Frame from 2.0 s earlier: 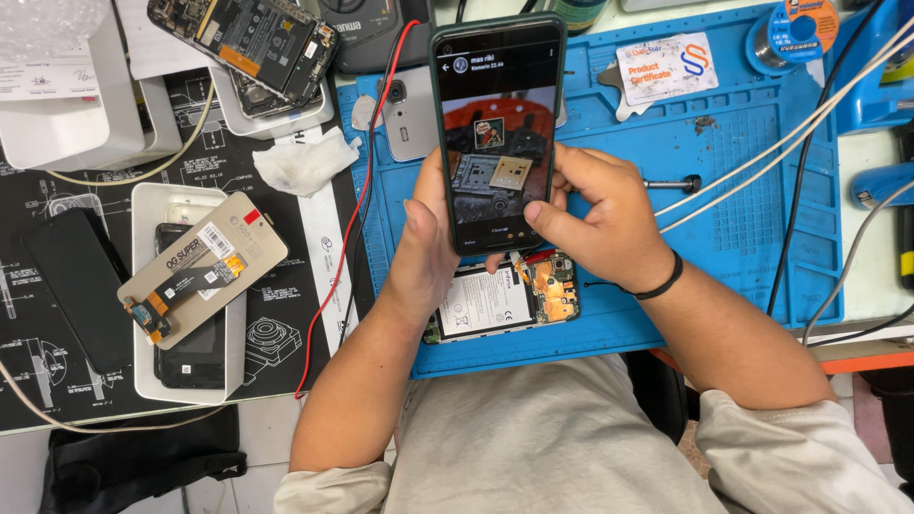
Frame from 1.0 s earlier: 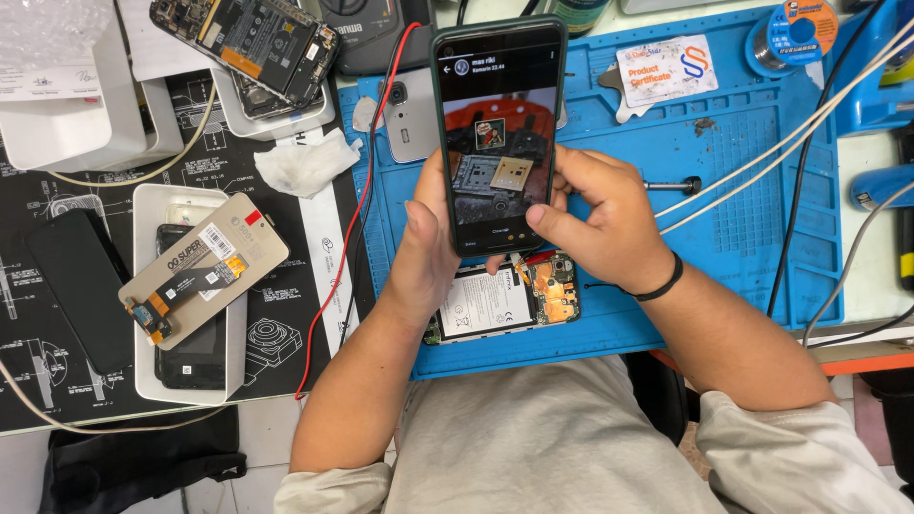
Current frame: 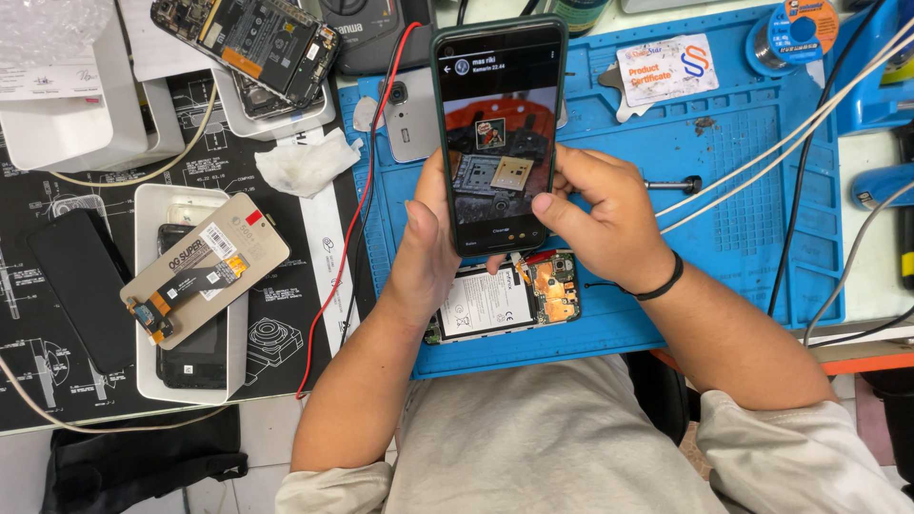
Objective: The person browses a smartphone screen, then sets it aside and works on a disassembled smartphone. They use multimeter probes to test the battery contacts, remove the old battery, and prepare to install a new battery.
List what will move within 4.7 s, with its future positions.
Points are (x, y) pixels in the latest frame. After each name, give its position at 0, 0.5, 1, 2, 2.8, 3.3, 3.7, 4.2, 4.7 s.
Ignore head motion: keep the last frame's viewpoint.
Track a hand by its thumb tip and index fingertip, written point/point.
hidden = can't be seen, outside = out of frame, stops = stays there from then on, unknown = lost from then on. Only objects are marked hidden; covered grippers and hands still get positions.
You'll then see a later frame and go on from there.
smartphone in dark green case: (498, 136) (499, 136) (499, 136) (498, 135) (501, 137) (531, 155) (521, 149) (514, 150) (514, 151)
left hand: (401, 209)/(487, 128) (402, 207)/(479, 131) (400, 210)/(488, 125) (397, 206)/(491, 126) (403, 205)/(481, 129) (433, 217)/(517, 147) (407, 212)/(507, 139) stops
right hand: (537, 202)/(525, 142) (536, 204)/(524, 147) (535, 204)/(523, 150) (541, 197)/(526, 149) (531, 203)/(521, 147) (573, 158)/(583, 196) (554, 187)/(536, 154) (541, 205)/(530, 147) (540, 205)/(528, 145)

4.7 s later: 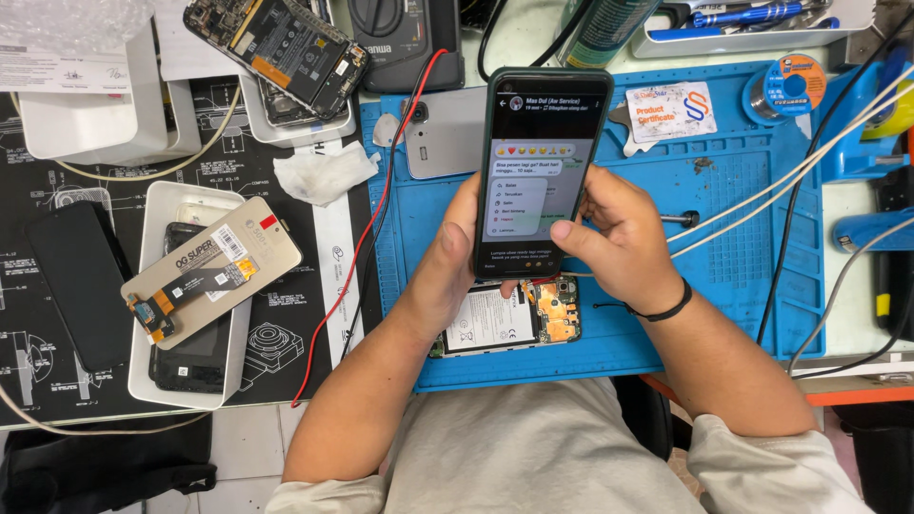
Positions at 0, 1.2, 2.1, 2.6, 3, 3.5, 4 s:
left hand: (442, 231)/(524, 164) (444, 231)/(518, 164) (445, 227)/(520, 160) (445, 227)/(523, 162) (440, 222)/(522, 162) (434, 222)/(518, 162) (431, 213)/(519, 158)

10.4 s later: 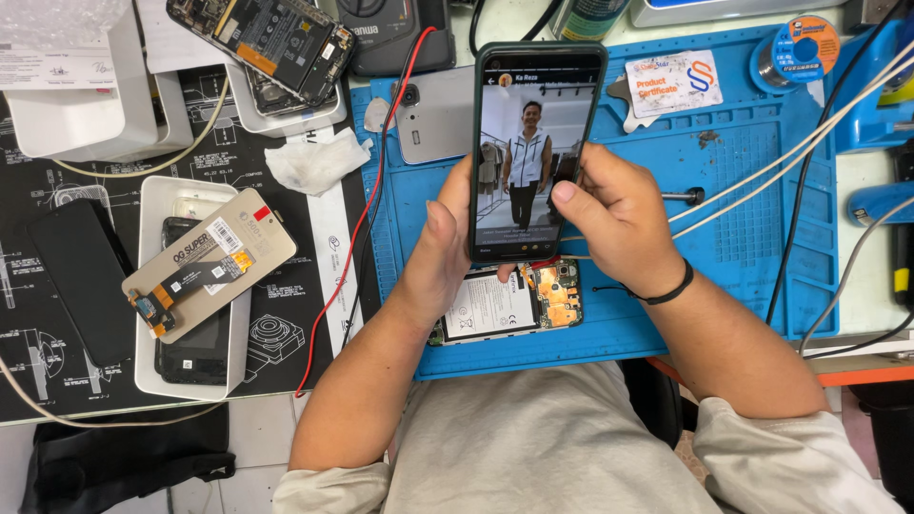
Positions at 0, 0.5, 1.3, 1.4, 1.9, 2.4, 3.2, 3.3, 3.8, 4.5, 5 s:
smartphone in dark green case: (531, 151) (531, 152) (531, 152) (530, 152) (530, 152) (530, 154) (531, 152) (531, 152) (530, 152) (530, 152) (505, 150)
left hand: (421, 209)/(513, 147) (421, 211)/(513, 146) (424, 211)/(515, 148) (421, 211)/(514, 148) (420, 209)/(516, 146) (421, 210)/(513, 145) (422, 208)/(514, 144) (423, 208)/(515, 146) (422, 207)/(516, 146) (420, 207)/(514, 147) (399, 222)/(509, 141)
right hand: (558, 188)/(539, 155) (562, 188)/(542, 156) (559, 193)/(542, 151) (558, 193)/(541, 153) (567, 198)/(543, 153) (549, 202)/(539, 155) (549, 202)/(541, 152) (545, 204)/(539, 153) (549, 210)/(538, 155) (564, 187)/(539, 153) (519, 265)/(528, 138)

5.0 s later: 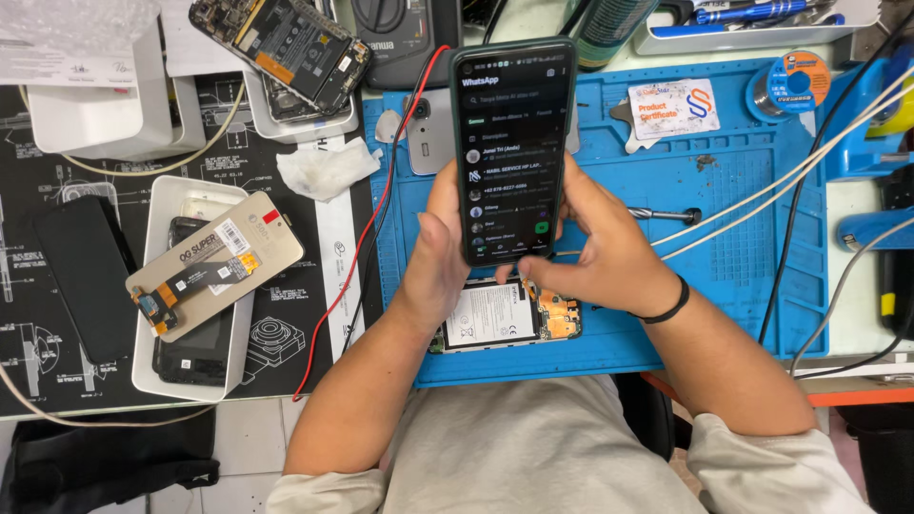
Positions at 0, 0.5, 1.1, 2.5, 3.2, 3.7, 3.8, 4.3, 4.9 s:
smartphone in dark green case: (513, 151) (527, 156) (564, 149) hidden hidden outside outside outside hidden
left hand: (409, 219)/(517, 143) (425, 214)/(515, 146) (436, 271)/(528, 198) (387, 306)/(368, 258) (389, 309)/(371, 290) (415, 252)/(403, 228) (416, 253)/(405, 228) (412, 284)/(399, 262) (402, 322)/(379, 301)
right hand: (523, 266)/(535, 140) (539, 218)/(541, 187) (526, 251)/(611, 139) (825, 285)/(841, 285) (590, 260)/(590, 240) (521, 275)/(512, 254) (525, 271)/(516, 253) (535, 274)/(531, 260) (531, 275)/(526, 262)

